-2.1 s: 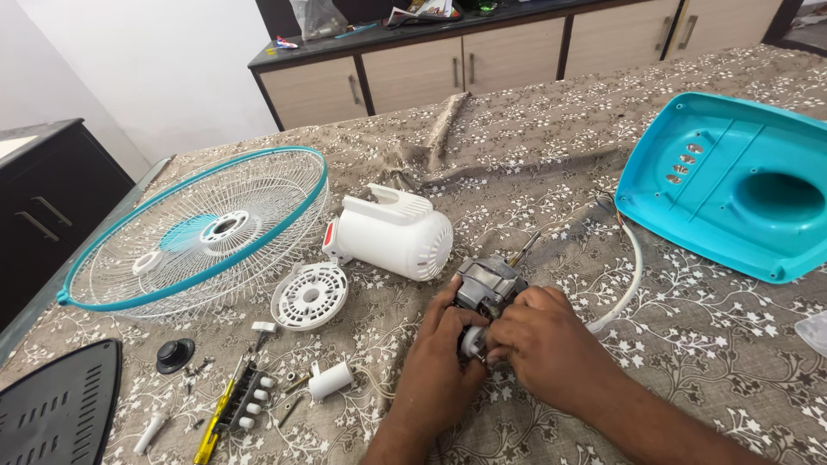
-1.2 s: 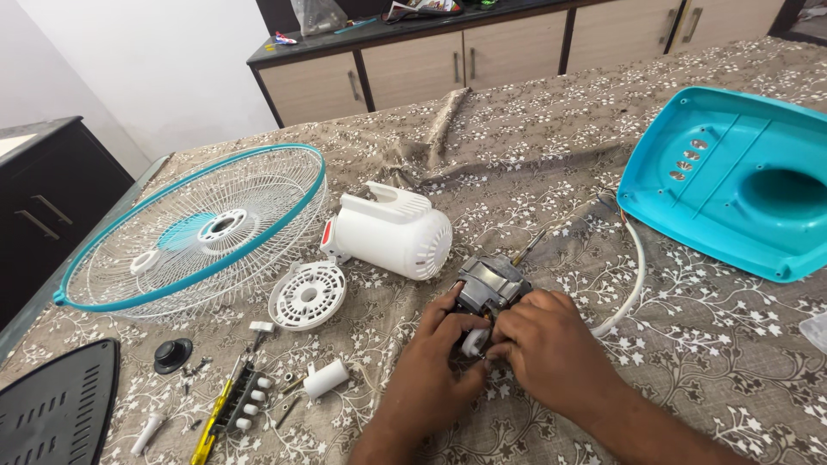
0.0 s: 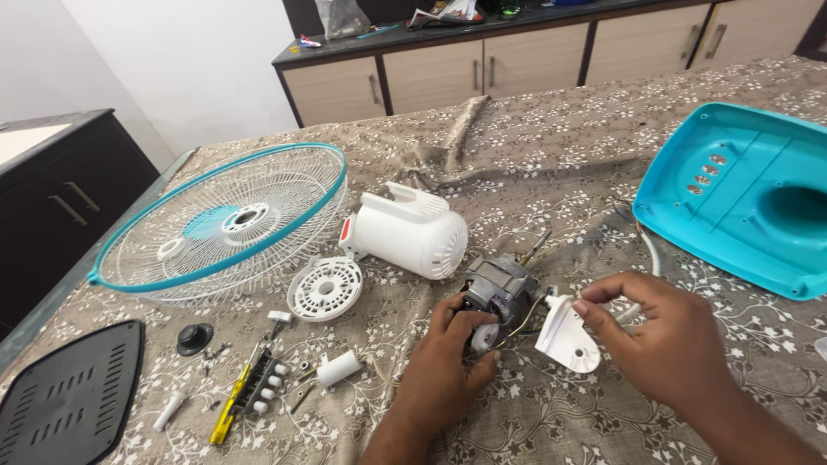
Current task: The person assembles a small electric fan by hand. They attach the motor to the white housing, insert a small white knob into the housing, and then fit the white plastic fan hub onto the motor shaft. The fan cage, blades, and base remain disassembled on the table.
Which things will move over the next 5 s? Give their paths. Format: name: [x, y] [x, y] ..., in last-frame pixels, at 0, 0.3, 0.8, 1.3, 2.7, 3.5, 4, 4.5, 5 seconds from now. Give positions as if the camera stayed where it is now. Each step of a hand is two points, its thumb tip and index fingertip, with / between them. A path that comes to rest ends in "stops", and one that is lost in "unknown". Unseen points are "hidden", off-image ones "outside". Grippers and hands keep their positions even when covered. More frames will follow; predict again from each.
grey metal fan motor: [498, 294] [494, 291] [483, 288] [491, 291] [480, 288] [515, 329] [513, 303] [498, 303] [497, 305]
yellow-handled screwdriver: [234, 400] [234, 400] [234, 400] [234, 400] [190, 438] [568, 348] [562, 365] [555, 354] [564, 359]
left hand: [496, 359]/[488, 321] [492, 359]/[484, 317] [484, 360]/[488, 323] [494, 355]/[485, 317] [490, 338]/[490, 316] [514, 396]/[507, 352] [520, 360]/[505, 320] [507, 360]/[491, 320] [507, 359]/[489, 317]
right hand: [584, 313]/[593, 303] [495, 378]/[502, 367] [430, 407]/[434, 390] [634, 318]/[644, 305] [181, 446]/[178, 455] [615, 406]/[647, 401] [615, 404]/[592, 382] [607, 385]/[570, 356] [575, 390]/[563, 359]

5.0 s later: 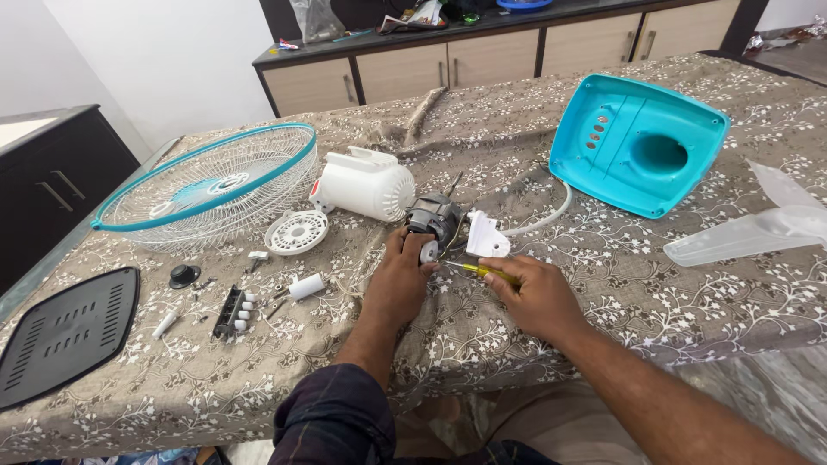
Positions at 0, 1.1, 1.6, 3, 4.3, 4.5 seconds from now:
yellow-handled screwdriver: [488, 273] [484, 271] [473, 267] [477, 262] [472, 275] [469, 279]
left hand: [438, 263]/[427, 235] [439, 261]/[426, 235] [437, 263]/[425, 234] [430, 261]/[423, 231] [420, 270]/[436, 236] [422, 273]/[436, 237]
right hand: [487, 281]/[482, 264] [483, 280]/[481, 266] [475, 277]/[479, 263] [467, 270]/[483, 262] [469, 276]/[477, 291] [467, 272]/[462, 295]

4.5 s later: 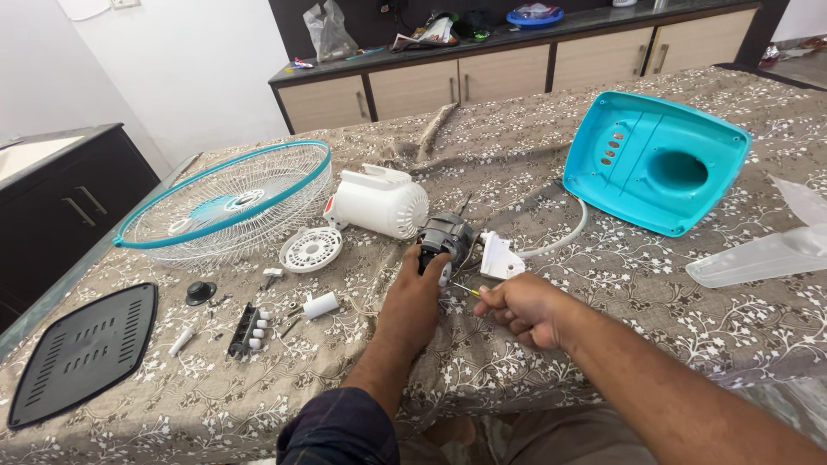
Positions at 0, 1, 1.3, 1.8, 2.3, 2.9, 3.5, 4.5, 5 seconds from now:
right hand: [479, 290]/[475, 314] [480, 291]/[490, 306] [478, 284]/[477, 309] [491, 290]/[496, 296] [484, 287]/[491, 299] [485, 286]/[483, 310] [487, 290]/[500, 300] [481, 281]/[482, 309] [493, 291]/[489, 313]

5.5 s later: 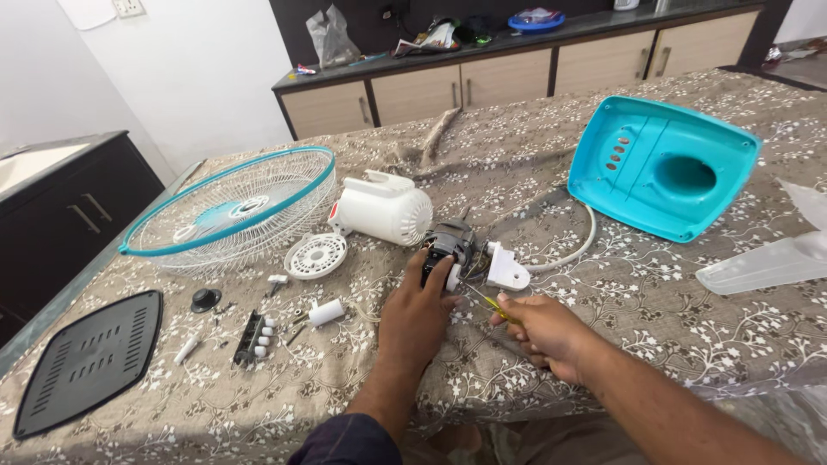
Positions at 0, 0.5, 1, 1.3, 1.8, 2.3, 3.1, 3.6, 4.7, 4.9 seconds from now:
grey metal fan motor: [448, 248] [452, 244] [452, 249] [448, 246] [453, 241] [487, 222] [536, 214] [536, 215] [503, 253] [502, 251]
white plastic motor bracket: [505, 269] [505, 269] [505, 269] [507, 265] [511, 254] [521, 270] [526, 273] [551, 267] [553, 271] [548, 273]
yellow-handled screwdriver: [500, 311] [507, 309] [533, 312] [550, 267] [531, 274] [548, 267] [576, 255] [588, 251] [567, 255] [552, 255]
left hand: [462, 300]/[446, 257] [457, 293]/[438, 257] [466, 286]/[423, 249] [467, 286]/[436, 282] [458, 283]/[433, 274] [459, 267]/[456, 229] [518, 240]/[494, 200] [508, 247]/[490, 220] [477, 235]/[473, 268] [475, 241]/[475, 261]
right hand: [503, 299]/[493, 325] [515, 314]/[497, 318] [527, 290]/[523, 314] [527, 282]/[547, 290] [523, 288]/[541, 286] [531, 294]/[537, 271] [542, 267]/[542, 256] [596, 232]/[574, 256] [520, 299]/[557, 248] [527, 298]/[554, 262]

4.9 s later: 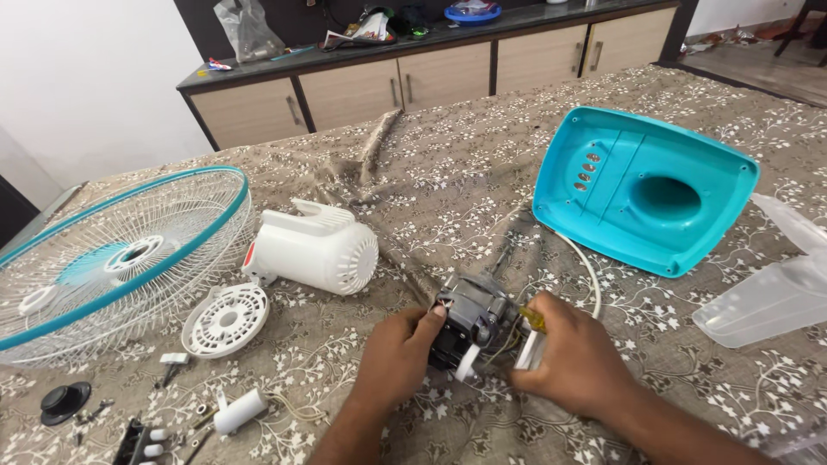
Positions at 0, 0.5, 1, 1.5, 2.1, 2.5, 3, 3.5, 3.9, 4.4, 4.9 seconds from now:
grey metal fan motor: [470, 316] [444, 317] [430, 328] [397, 314] [399, 319] [409, 317] [405, 315] [403, 318] [408, 319] stops
white plastic motor bracket: [530, 346] [511, 321] [493, 310] [472, 287] [477, 297] [492, 307] [477, 300] [474, 299] [485, 306] [474, 300] [484, 309]
yellow-handled screwdriver: [530, 316] [519, 340] [516, 328] [502, 263] [503, 268] [504, 271] [493, 289] [496, 292] [500, 285] [495, 292] [502, 285]
left hand: [436, 310]/[437, 328] [428, 305]/[425, 321] [442, 335]/[423, 299] [413, 313]/[387, 291] [418, 325]/[379, 285] [433, 337]/[387, 281] [419, 317]/[389, 294] [409, 306]/[384, 296] [426, 332]/[387, 284] [410, 307]/[391, 309] [427, 334]/[384, 288]
right hand: [505, 376]/[532, 323] [510, 352]/[526, 325] [482, 332]/[514, 313] [475, 280]/[487, 271] [478, 277]/[497, 289] [489, 279]/[479, 282] [469, 322]/[468, 292] [471, 296]/[474, 298] [477, 290]/[475, 306] [469, 298]/[490, 301] [480, 295]/[479, 306]

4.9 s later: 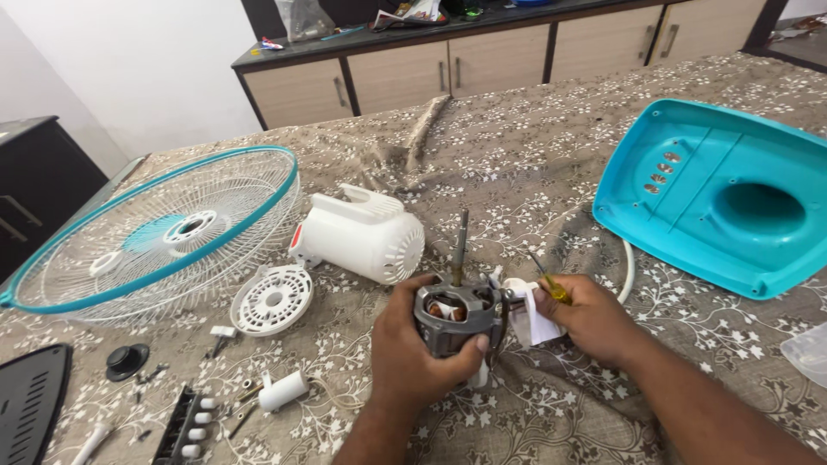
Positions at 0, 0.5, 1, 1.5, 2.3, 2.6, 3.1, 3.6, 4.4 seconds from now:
white plastic motor bracket: [534, 311] [523, 308] [518, 307] [525, 304] [523, 302] [530, 302] [528, 300] [520, 304] [517, 318]
yellow-handled screwdriver: [554, 287] [550, 300] [542, 301] [554, 295] [555, 295] [566, 286] [557, 289] [545, 290] [545, 302]
left hand: [475, 336]/[429, 281] [468, 323]/[431, 295] [448, 299]/[445, 310] [466, 316]/[430, 300] [462, 312]/[433, 294] [472, 332]/[432, 278] [465, 315]/[440, 295] [459, 297]/[435, 302] [423, 277]/[390, 265]
right hand: [529, 296]/[526, 306] [522, 300]/[539, 310] [518, 302]/[547, 305] [526, 295]/[547, 308] [524, 291]/[544, 309] [534, 285]/[533, 305] [528, 286]/[551, 304] [522, 288]/[548, 312] [521, 292]/[540, 274]

